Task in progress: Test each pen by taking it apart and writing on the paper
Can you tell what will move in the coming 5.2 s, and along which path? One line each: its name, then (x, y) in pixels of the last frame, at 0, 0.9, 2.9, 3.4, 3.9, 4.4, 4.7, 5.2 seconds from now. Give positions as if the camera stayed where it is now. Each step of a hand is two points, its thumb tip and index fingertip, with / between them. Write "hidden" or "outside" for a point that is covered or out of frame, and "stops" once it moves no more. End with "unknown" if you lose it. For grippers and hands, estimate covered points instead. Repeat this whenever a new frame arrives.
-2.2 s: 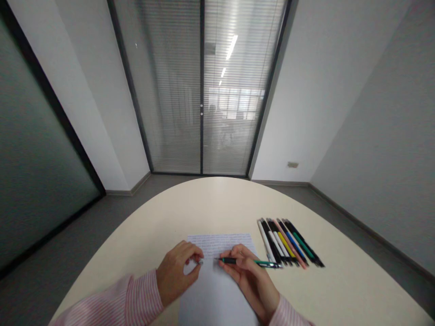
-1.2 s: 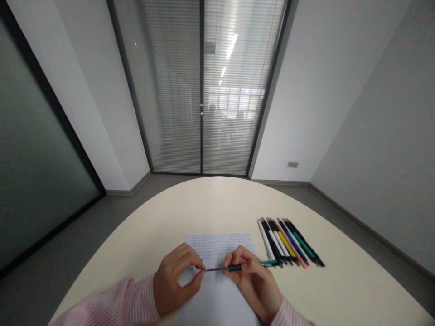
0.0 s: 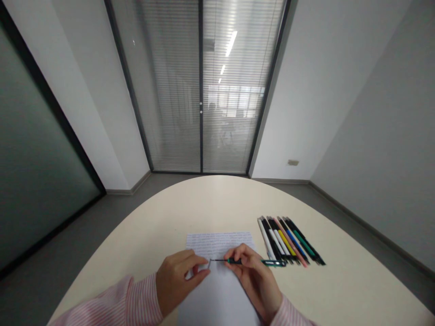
green pen with black grip: (256, 263) (256, 256) (235, 278) (235, 278) (237, 273) (245, 258) (247, 254) (248, 260)
thin ink refill: (223, 260) (214, 275) (219, 282) (219, 282) (219, 281) (223, 296) (222, 298) (197, 239)
left hand: (209, 268)/(207, 267) (209, 303)/(212, 300) unknown
right hand: (241, 260)/(239, 261) (240, 247)/(240, 245) unknown

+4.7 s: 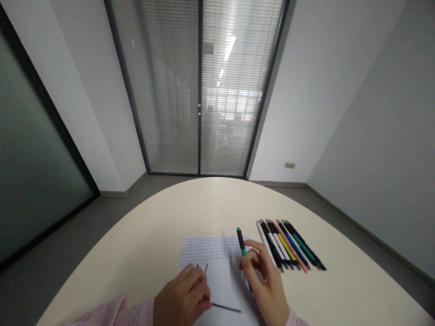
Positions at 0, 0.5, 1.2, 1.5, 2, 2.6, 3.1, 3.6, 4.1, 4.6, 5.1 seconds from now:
green pen with black grip: (245, 259) (247, 264) (242, 270) (233, 275) (233, 276) (236, 268) (236, 269) (231, 275) (237, 266) (236, 268) (231, 273)
thin ink refill: (219, 306) (194, 243) (198, 251) (202, 268) (202, 270) (207, 255) (206, 257) hidden hidden hidden hidden
small pen spring: (206, 269) (206, 269) (206, 269) (206, 269) (206, 269) (206, 268) (202, 254) (203, 268) (211, 252) (208, 256) (207, 258)
silver pen tip cone: (198, 265) (198, 265) (198, 265) (198, 265) (198, 265) (198, 265) (198, 265) (197, 265) (197, 265) (196, 254) (203, 264)
left hand: (217, 304)/(208, 303) (185, 242)/(182, 242) (184, 244)/(185, 249) (201, 273)/(204, 255) (204, 275)/(203, 259) (200, 264)/(201, 266) (196, 253)/(195, 252) (201, 270)/(203, 263) (196, 259)/(197, 262) (197, 258)/(196, 255) (203, 268)/(197, 264)
right hand: (245, 256)/(244, 246) (238, 260)/(233, 257) (234, 268)/(229, 266) (229, 278)/(222, 275) (229, 278)/(222, 273) (232, 268)/(226, 264) (230, 270)/(225, 267) (226, 277)/(220, 272) (232, 266)/(227, 262) (230, 268)/(225, 265) (226, 274)/(221, 271)

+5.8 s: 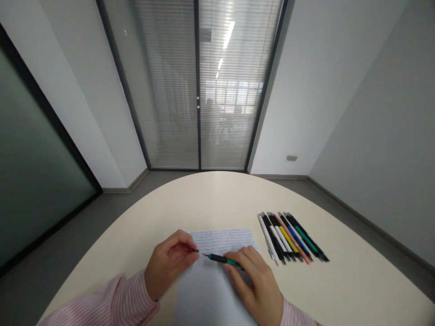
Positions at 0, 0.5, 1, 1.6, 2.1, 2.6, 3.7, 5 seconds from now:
green pen with black grip: (234, 264) (230, 264) (226, 270) (227, 274) (223, 268) (224, 265) (245, 239) (239, 241)
silver pen tip cone: (197, 251) (203, 259) (203, 266) (202, 267) (199, 262) (198, 257) (225, 265) hidden
left hand: (197, 255)/(193, 250) (202, 265)/(202, 259) (204, 269)/(204, 266) (202, 269)/(203, 266) (201, 265)/(199, 261) (198, 258)/(198, 257) (205, 312)/(184, 317) (210, 308)/(186, 316)
right hand: (228, 266)/(223, 262) (227, 268)/(222, 263) (226, 273)/(220, 271) (223, 279)/(220, 268) (228, 270)/(224, 277) (231, 266)/(228, 268) (257, 209)/(260, 230) (212, 233)/(213, 233)

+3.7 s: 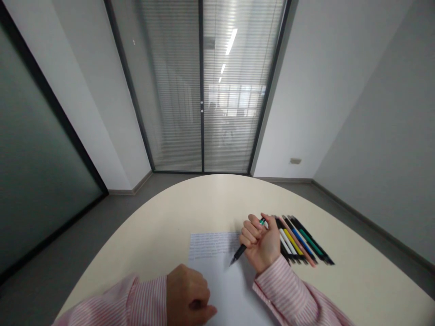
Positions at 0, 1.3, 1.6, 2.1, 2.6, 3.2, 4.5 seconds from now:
green pen with black grip: (250, 239) (244, 241) (240, 248) (234, 244) (235, 243) (235, 244) (246, 232)
right hand: (261, 210)/(265, 231) (218, 233)/(219, 233) (215, 243)/(223, 247) (215, 243)/(224, 253) (217, 243)/(225, 253) (217, 242)/(225, 250) (258, 210)/(249, 218)

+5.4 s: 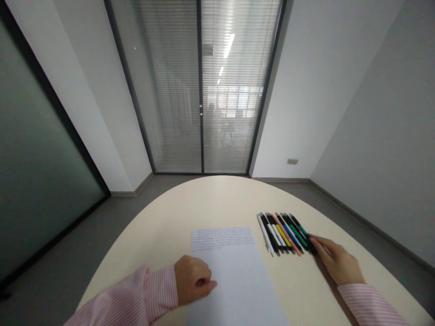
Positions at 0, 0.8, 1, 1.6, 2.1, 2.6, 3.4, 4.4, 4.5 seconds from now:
sheet of paper with handwriting: (230, 273) (230, 273) (227, 282) (228, 278) (232, 288) (236, 297) stops
left hand: (214, 282)/(199, 291) (221, 282)/(226, 283) (225, 284)/(233, 265) (223, 284)/(231, 264) (225, 288)/(234, 269) stops
right hand: (313, 242)/(309, 239) (242, 291)/(233, 269) (236, 296)/(230, 267) (239, 289)/(228, 264) (238, 294)/(233, 273) stops

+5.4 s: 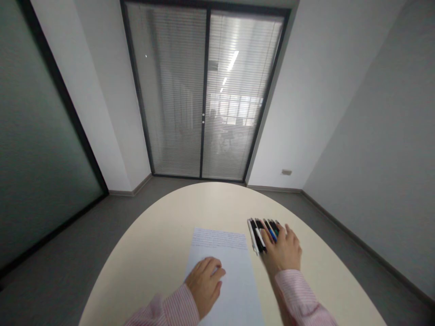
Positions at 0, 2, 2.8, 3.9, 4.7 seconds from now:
bunch of assorted pens: (268, 235) (177, 234) stops
left hand: (215, 283)/(225, 277) (176, 225)/(177, 216) (167, 231)/(175, 218) (168, 229)/(171, 223) (182, 240)/(184, 225)

